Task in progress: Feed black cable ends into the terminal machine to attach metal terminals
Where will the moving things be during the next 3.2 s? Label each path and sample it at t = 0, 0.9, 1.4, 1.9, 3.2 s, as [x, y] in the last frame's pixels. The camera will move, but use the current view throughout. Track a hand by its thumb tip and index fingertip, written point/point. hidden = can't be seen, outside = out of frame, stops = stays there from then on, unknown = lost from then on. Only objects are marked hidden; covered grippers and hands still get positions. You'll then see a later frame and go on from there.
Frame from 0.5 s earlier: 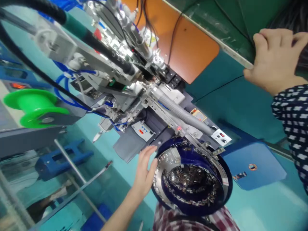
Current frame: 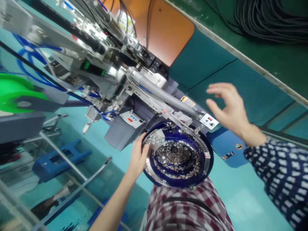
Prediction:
orange-handled pliers: hidden outside outside [240, 141] [201, 111]
left hand: [147, 144]/[145, 134] [142, 147]/[140, 138] [143, 147]/[142, 139] stops
right hand: [208, 100]/[207, 90] [230, 127]/[224, 123] [304, 120]/outside [244, 148]/[238, 134] [203, 120]/[198, 110]

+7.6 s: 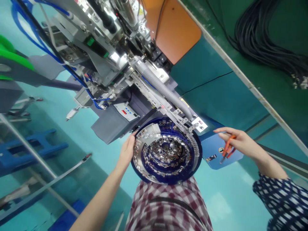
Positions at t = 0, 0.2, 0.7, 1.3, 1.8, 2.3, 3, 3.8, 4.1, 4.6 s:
orange-handled pliers: [228, 148] [222, 137] [231, 138] [198, 141] [195, 140] [198, 139] [194, 136] [208, 142] [208, 137] [211, 146]
left hand: [133, 135]/[137, 132] [129, 144]/[132, 139] [131, 158]/[137, 159] [131, 159]/[137, 156] [131, 159]/[134, 153] [131, 159]/[135, 154] [132, 159]/[134, 153] [131, 159]/[134, 153] [130, 159]/[135, 155] [128, 160]/[133, 154]
right hand: [218, 134]/[213, 132] [212, 126]/[209, 126] [228, 133]/[221, 134] [200, 143]/[193, 140] [198, 143]/[190, 140] [202, 143]/[194, 141] [198, 140]/[191, 137] [210, 145]/[203, 143] [210, 141]/[204, 139] [215, 148]/[208, 146]

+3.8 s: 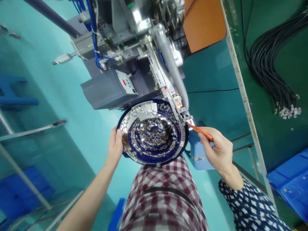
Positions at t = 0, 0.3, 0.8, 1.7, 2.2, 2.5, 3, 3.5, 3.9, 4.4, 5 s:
orange-handled pliers: [200, 132] [201, 128] [201, 136] [204, 106] [184, 95] [181, 95] [187, 93] [199, 100] [194, 106] stops
left hand: [119, 128]/[122, 126] [118, 128]/[122, 129] [116, 129]/[121, 127] [115, 125]/[123, 129] [116, 122]/[124, 124] stops
right hand: [201, 135]/[196, 131] [202, 132]/[198, 127] [203, 140]/[199, 135] [203, 111]/[200, 105] [186, 99]/[180, 96] [183, 98]/[177, 95] [189, 97]/[184, 93] [204, 99]/[203, 97] [196, 106]/[198, 104] stops

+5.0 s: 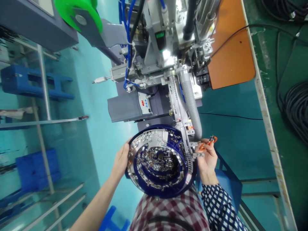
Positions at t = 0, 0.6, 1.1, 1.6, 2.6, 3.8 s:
orange-handled pliers: [208, 142] [208, 142] [214, 146] [220, 147] [224, 142] [189, 108]
right hand: [208, 143]/[213, 141] [210, 142]/[213, 142] [214, 144]/[220, 143] [223, 148]/[225, 146] [227, 143]/[225, 139] [187, 109]/[185, 109]

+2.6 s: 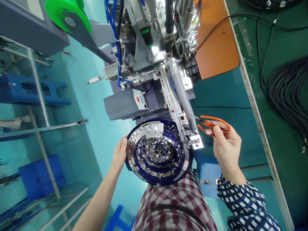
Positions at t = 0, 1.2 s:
orange-handled pliers: [213, 125] [179, 97]
right hand: [215, 125]/[214, 122] [177, 98]/[176, 98]

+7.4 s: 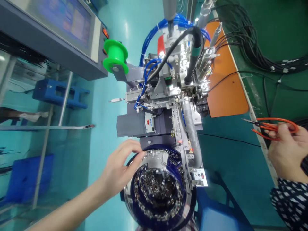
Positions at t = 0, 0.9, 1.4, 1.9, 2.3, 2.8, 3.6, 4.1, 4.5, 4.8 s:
orange-handled pliers: [269, 128] [181, 106] [177, 106] [178, 103] [177, 104] [177, 102] [177, 102] [176, 101] [176, 104] [180, 105]
left hand: [140, 151]/[142, 155] [123, 147]/[122, 149] [122, 146]/[122, 148] [123, 147]/[123, 148] [122, 146]/[123, 148] [123, 146]/[124, 147] [123, 147]/[124, 148] [124, 147]/[124, 148] [123, 147]/[123, 149] [122, 149]/[122, 149]
right hand: [277, 123]/[281, 130] [180, 107]/[181, 105] [173, 106]/[180, 106] [177, 104]/[180, 101] [177, 105]/[179, 101] [177, 103]/[179, 100] [177, 103]/[179, 101] [176, 102]/[178, 100] [176, 104]/[178, 103] [180, 107]/[182, 105]

